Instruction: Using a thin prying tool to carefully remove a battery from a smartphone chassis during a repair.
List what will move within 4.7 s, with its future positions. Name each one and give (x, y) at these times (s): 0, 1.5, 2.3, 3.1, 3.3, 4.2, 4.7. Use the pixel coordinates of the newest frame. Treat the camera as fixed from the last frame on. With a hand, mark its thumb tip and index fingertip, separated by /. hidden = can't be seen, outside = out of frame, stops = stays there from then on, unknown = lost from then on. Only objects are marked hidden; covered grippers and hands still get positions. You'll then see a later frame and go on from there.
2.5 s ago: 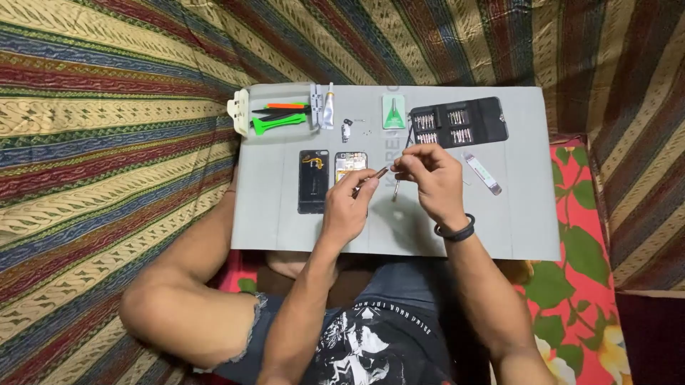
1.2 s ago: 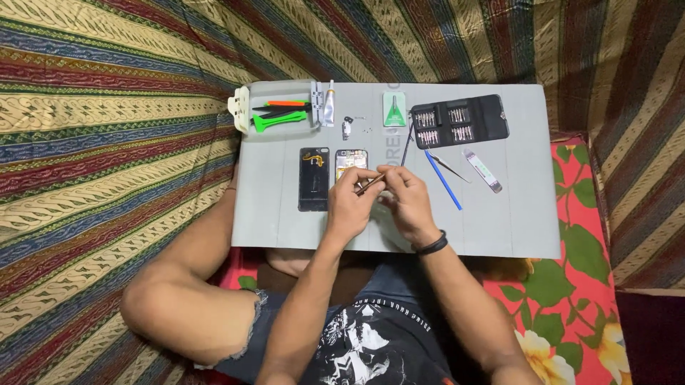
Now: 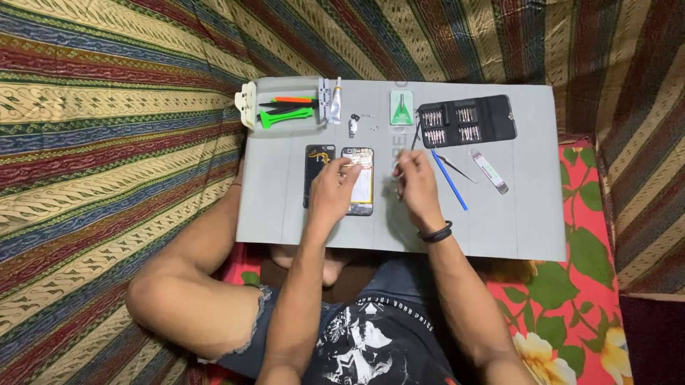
open smartphone with exposed battery: (361, 182) (370, 163) (370, 167) (349, 178) (345, 183) (346, 191) (348, 191)
copper-colored precision screwdriver: (401, 176) (409, 171) (413, 170) (413, 156) stops
left hand: (359, 167)/(350, 165) (365, 172)/(343, 141) (347, 157)/(354, 143) (368, 177)/(379, 159) (365, 183)/(381, 163) stops
right hand: (406, 156)/(402, 161) (388, 173)/(399, 170) (387, 174)/(399, 170) (414, 163)/(405, 149) (413, 161)/(408, 151) (410, 154)/(407, 149) (407, 153)/(408, 147)

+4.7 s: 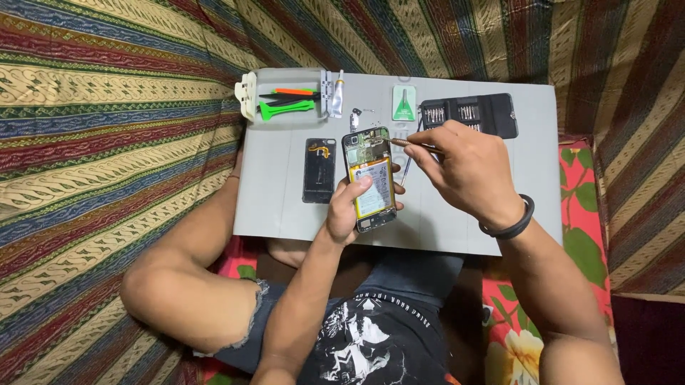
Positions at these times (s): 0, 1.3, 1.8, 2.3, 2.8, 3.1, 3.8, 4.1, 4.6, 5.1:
open smartphone with exposed battery: (370, 178) (350, 173) (338, 170) (337, 171) stops
copper-colored precision screwdriver: (417, 147) (407, 183) (412, 204) (407, 200) (401, 198) (398, 194) (394, 190) (386, 189) stops
left hand: (366, 177)/(387, 160) (344, 167)/(361, 150) (314, 160)/(350, 145) (314, 160)/(343, 143) (314, 160)/(341, 141) (318, 159)/(347, 144) (323, 161)/(354, 145) (319, 162)/(348, 142) (315, 157)/(346, 142) (316, 156)/(349, 142)
right hand: (411, 147)/(412, 142) (407, 186)/(400, 174) (416, 204)/(415, 197) (409, 196)/(407, 196) (405, 196)/(401, 194) (398, 195)/(397, 187) (394, 189)/(404, 195) (391, 189)/(399, 192) (384, 187)/(400, 188) (386, 181)/(401, 185)

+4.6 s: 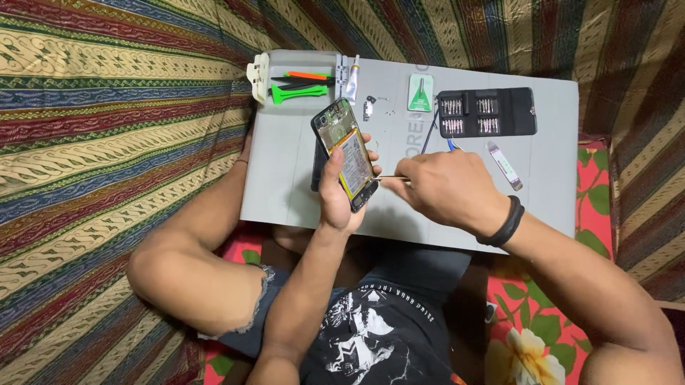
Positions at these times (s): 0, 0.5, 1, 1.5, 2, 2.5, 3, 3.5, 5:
right hand: (397, 179)/(412, 181) (399, 173)/(414, 177) (399, 179)/(406, 172) (397, 178)/(408, 175) (395, 178)/(404, 171) (394, 178)/(402, 174) (396, 174)/(408, 175) (395, 178)/(398, 172) (387, 173)/(398, 178)

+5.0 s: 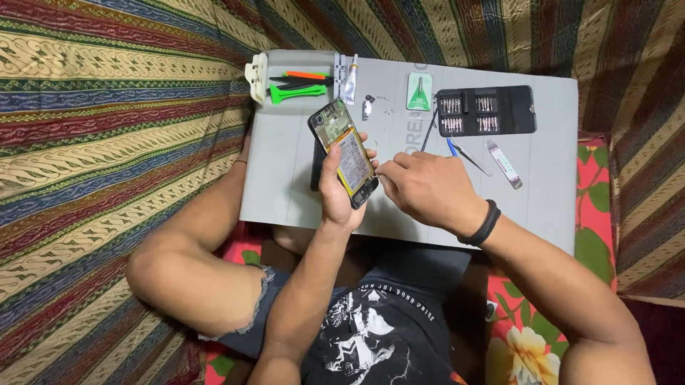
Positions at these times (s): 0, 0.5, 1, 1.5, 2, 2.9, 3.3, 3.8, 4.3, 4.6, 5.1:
open smartphone with exposed battery: (344, 153) (345, 154) (344, 154) (347, 155) (345, 153) (322, 149) (324, 150) stops
copper-colored precision screwdriver: (383, 175) (381, 175) (388, 174) (390, 175) (397, 163) hidden hidden hidden hidden hidden (418, 108)
left hand: (327, 142)/(354, 130) (328, 142)/(358, 130) (335, 143)/(356, 130) (340, 144)/(357, 132) (329, 145)/(352, 132) (302, 138)/(322, 129) (306, 136)/(325, 129) (306, 137)/(324, 129) stops
right hand: (385, 173)/(396, 178) (380, 176)/(390, 174) (379, 177)/(383, 175) (377, 175)/(383, 178) (381, 169)/(382, 170) (403, 123)/(409, 123) (401, 126)/(399, 125) (403, 127)/(403, 123) (400, 124)/(402, 122) (400, 123)/(404, 124) (420, 110)/(413, 104)

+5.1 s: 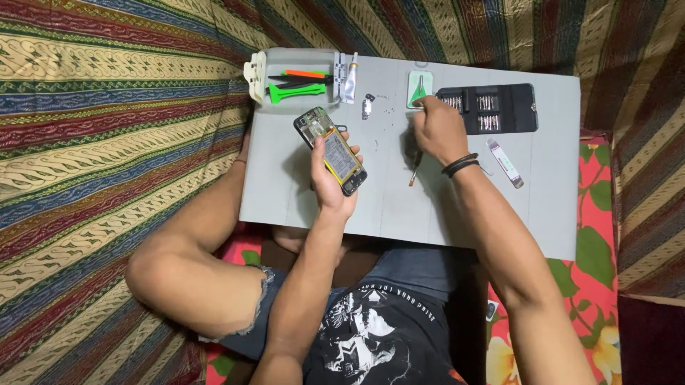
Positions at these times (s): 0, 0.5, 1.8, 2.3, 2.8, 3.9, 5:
open smartphone with exposed battery: (331, 151) (335, 153) (336, 153) (337, 154) stops
copper-colored precision screwdriver: (420, 109) (427, 116) (394, 195) (394, 195) (388, 191) (388, 190) (380, 188)
left hand: (314, 137)/(330, 130) (310, 138)/(334, 128) (300, 148)/(332, 123) (307, 152)/(341, 125) (312, 148)/(346, 124) (318, 143)/(347, 123) (312, 143)/(347, 126)
right hand: (422, 111)/(415, 105) (426, 123)/(426, 116) (392, 195)/(389, 193) (392, 193)/(387, 191) (391, 191)/(386, 186) (394, 188)/(403, 188) (385, 182)/(400, 191)

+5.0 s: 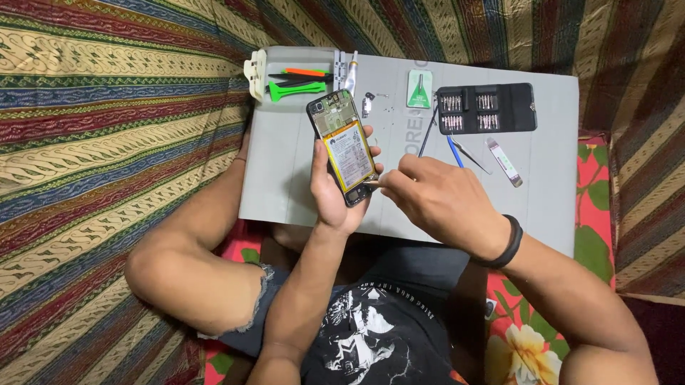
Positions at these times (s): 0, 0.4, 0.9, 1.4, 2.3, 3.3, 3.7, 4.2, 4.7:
right hand: (385, 177)/(400, 186) (395, 181)/(401, 184) (392, 183)/(396, 185) (391, 184)/(398, 182) (389, 176)/(404, 179) (390, 188)/(396, 172) (392, 177)/(402, 175) (393, 174)/(404, 176) (390, 177)/(393, 175)

